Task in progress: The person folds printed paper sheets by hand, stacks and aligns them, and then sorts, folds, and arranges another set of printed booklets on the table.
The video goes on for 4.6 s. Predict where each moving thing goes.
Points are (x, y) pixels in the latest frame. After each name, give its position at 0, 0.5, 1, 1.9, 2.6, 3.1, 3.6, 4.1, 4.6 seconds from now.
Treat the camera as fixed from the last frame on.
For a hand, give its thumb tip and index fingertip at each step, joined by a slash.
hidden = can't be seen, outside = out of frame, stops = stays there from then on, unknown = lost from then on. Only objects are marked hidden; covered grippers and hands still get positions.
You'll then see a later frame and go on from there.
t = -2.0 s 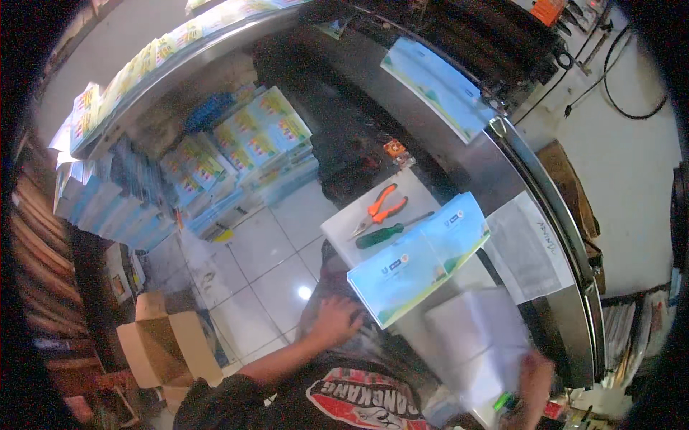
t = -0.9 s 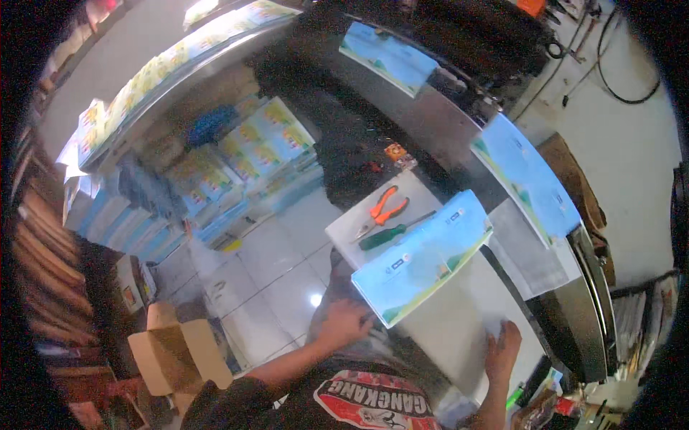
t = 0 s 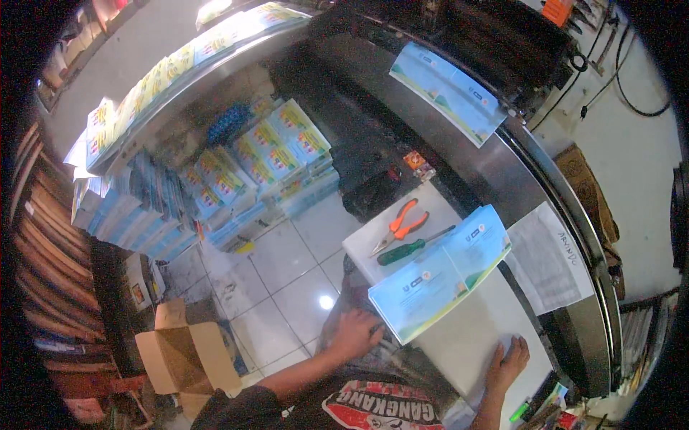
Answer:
light blue printed booklet: (448, 94) (448, 94) (447, 97) (537, 172) (450, 94) stops
left hand: (381, 331)/(379, 320) (342, 198)/(338, 185) (422, 84)/(422, 88) (552, 186)/(544, 158) (549, 299)/(543, 283) (341, 213)/(333, 205) (351, 221)/(356, 222) (334, 221)/(323, 209) (393, 313)/(374, 294)
right hand: (502, 347)/(516, 339) (504, 350)/(517, 342) (503, 351)/(516, 342) (493, 351)/(510, 342) (493, 350)/(505, 342) (500, 352)/(512, 340) (507, 357)/(519, 347) (509, 345)/(525, 336) (474, 232)/(475, 231)

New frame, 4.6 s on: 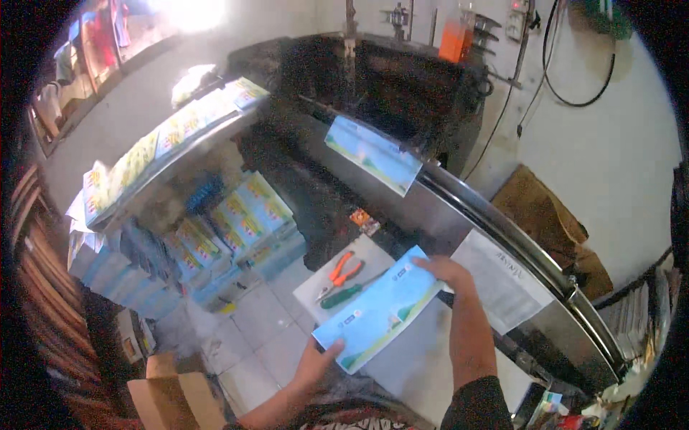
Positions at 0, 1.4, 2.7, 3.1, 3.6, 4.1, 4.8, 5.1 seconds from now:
thick stack of blue folded booklets: (380, 309) (413, 367) (417, 368) (421, 366) (419, 364) (418, 362) (436, 368) (444, 356)
left hand: (342, 344)/(329, 332) (346, 364)/(347, 347) (365, 363)/(360, 324) (366, 358)/(360, 328) (367, 358)/(363, 322) (365, 354)/(364, 332) (389, 353)/(380, 324) (395, 390)/(405, 373)
right hand: (414, 267)/(420, 267) (447, 403)/(484, 376) (474, 421)/(507, 353) (463, 416)/(495, 368) (460, 400)/(490, 370) (453, 397)/(483, 372) (483, 383)/(496, 367) (489, 366)/(470, 352)

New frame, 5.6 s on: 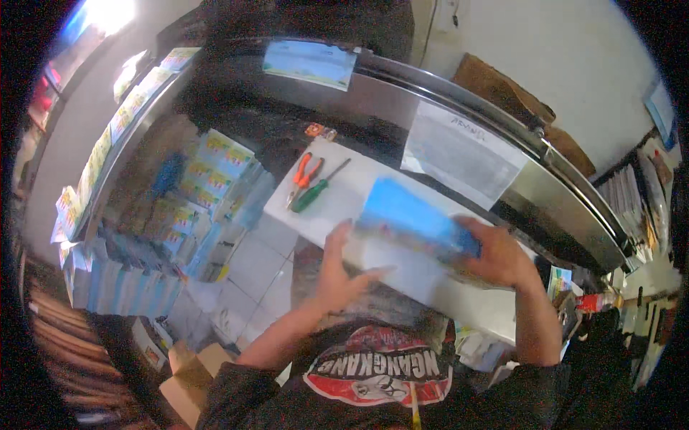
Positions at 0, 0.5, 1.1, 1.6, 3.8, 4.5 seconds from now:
thick stack of blue folded booklets: (418, 224) (438, 251) (431, 244) (427, 227) hidden hidden
left hand: (381, 276)/(356, 227) (387, 260)/(376, 210) (395, 229)/(365, 196) (317, 250)/(294, 231) (111, 288)/(114, 293) (36, 224)/(39, 226)
right hand: (461, 266)/(460, 223) (491, 289)/(505, 261) (473, 263)/(484, 241) (510, 191)/(524, 172) (222, 28)/outside (139, 188)/(143, 178)

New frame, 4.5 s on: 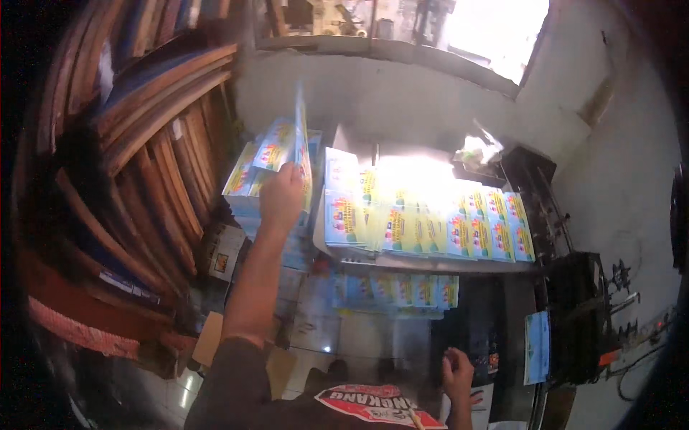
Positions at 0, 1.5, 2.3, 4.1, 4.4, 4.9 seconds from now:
bunch of colorful folded booklets: (303, 150) (511, 227) (471, 211) (455, 236) (471, 227) (460, 235)
left hand: (301, 175)/(297, 173) (337, 190)/(330, 188) (399, 173)/(394, 179) (445, 190)/(439, 193) (474, 196)/(469, 199) (440, 161)/(437, 168)
right hand: (443, 359)/(447, 349) (514, 246)/(504, 249) (482, 222)/(481, 215) (479, 228)/(467, 225) (491, 228)/(464, 227) (475, 228)/(463, 230)

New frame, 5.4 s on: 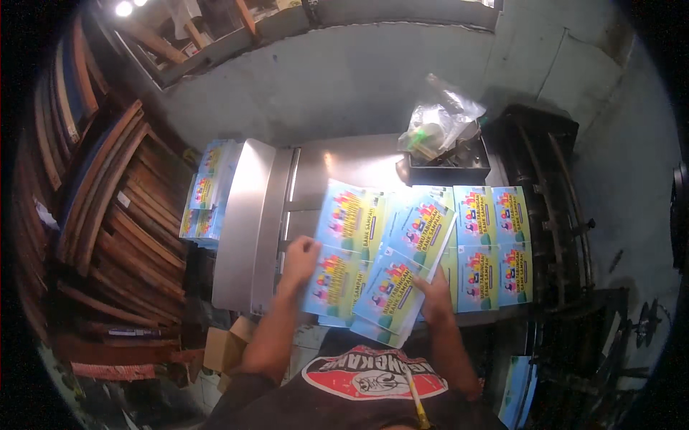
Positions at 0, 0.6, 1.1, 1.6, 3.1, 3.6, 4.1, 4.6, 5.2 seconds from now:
left hand: (316, 246)/(311, 244) (336, 264)/(324, 256) (355, 251)/(345, 240) (309, 242)/(303, 243) (324, 246)/(316, 244) (378, 255)/(373, 258) (392, 275)/(389, 272) (385, 283)/(383, 251) (355, 232)/(351, 225)
right hand: (414, 278)/(421, 257) (426, 267)/(420, 255) (425, 271)/(422, 255) (412, 278)/(421, 256) (418, 274)/(420, 264) (448, 267)/(422, 256) (442, 267)/(423, 254) (427, 272)/(420, 257) (418, 273)/(416, 259)

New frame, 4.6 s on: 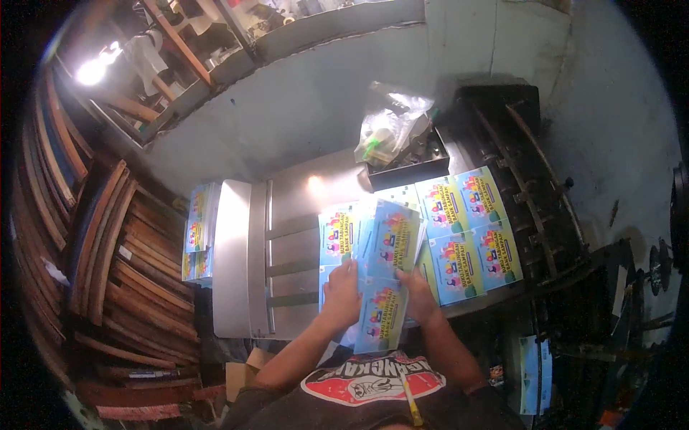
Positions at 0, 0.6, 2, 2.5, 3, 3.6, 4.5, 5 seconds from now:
bunch of colorful folded booklets: (384, 276) (386, 276) (341, 294) (329, 292) (326, 287) (229, 280) stops
fanned pile of colorful booklets: (338, 234) (338, 234) (338, 234) (338, 234) (338, 234) (320, 270) (351, 271) (286, 271)
left hand: (363, 291)/(354, 260) (310, 247)/(307, 242) (342, 273)/(345, 264) (343, 269)/(347, 268) (338, 268)/(325, 254) (266, 284)/(258, 271) (360, 278)/(361, 267) (284, 284)/(285, 269)
right hand: (400, 272)/(393, 259) (394, 275)/(391, 262) (366, 273)/(397, 255) (386, 261)/(402, 252) (380, 274)/(400, 256) (313, 226)/(326, 209) (376, 239)/(387, 208) (383, 269)/(390, 239)

